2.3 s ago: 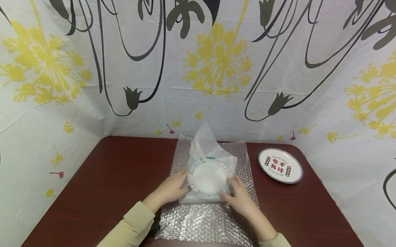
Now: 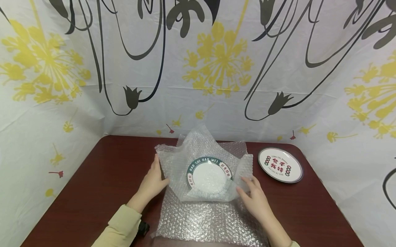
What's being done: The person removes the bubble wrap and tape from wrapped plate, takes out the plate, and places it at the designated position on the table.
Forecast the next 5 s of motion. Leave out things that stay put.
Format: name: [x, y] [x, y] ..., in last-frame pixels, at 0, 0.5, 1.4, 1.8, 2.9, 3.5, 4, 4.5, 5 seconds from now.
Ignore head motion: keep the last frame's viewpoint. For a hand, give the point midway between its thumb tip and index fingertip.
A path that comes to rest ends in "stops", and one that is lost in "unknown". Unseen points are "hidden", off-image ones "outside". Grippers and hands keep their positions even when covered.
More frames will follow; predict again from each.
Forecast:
clear bubble wrap sheet: [206, 173] [206, 173] [207, 175] [208, 177] [210, 181] stops
left hand: [165, 167] [167, 168] [174, 175] [177, 180] [181, 188] [182, 187] unknown
right hand: [243, 181] [249, 182] [249, 186] [247, 191] [244, 197] [244, 197] [245, 195] [240, 184] [239, 178]

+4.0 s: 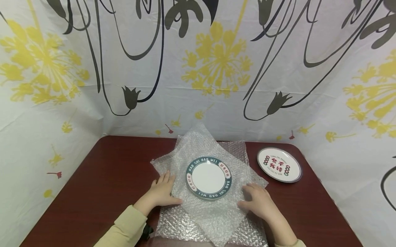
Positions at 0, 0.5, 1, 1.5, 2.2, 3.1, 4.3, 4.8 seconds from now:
white plate with green rim: [209, 178] [209, 178] [209, 178] [209, 178] [208, 178] [209, 178] [219, 170] [228, 164]
right hand: [244, 195] [239, 183] [238, 178] [234, 181] [232, 182] [233, 183] [242, 178] [251, 174]

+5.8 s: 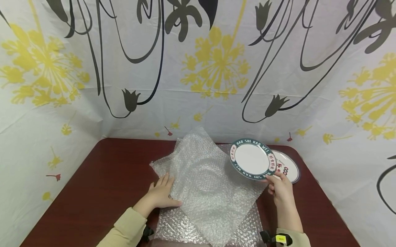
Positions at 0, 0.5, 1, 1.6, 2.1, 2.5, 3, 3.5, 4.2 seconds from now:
white plate with green rim: [253, 159] [264, 159] [275, 161] [282, 164] [281, 167] stops
right hand: [273, 173] [282, 174] [292, 177] [297, 181] [297, 183] [295, 184] stops

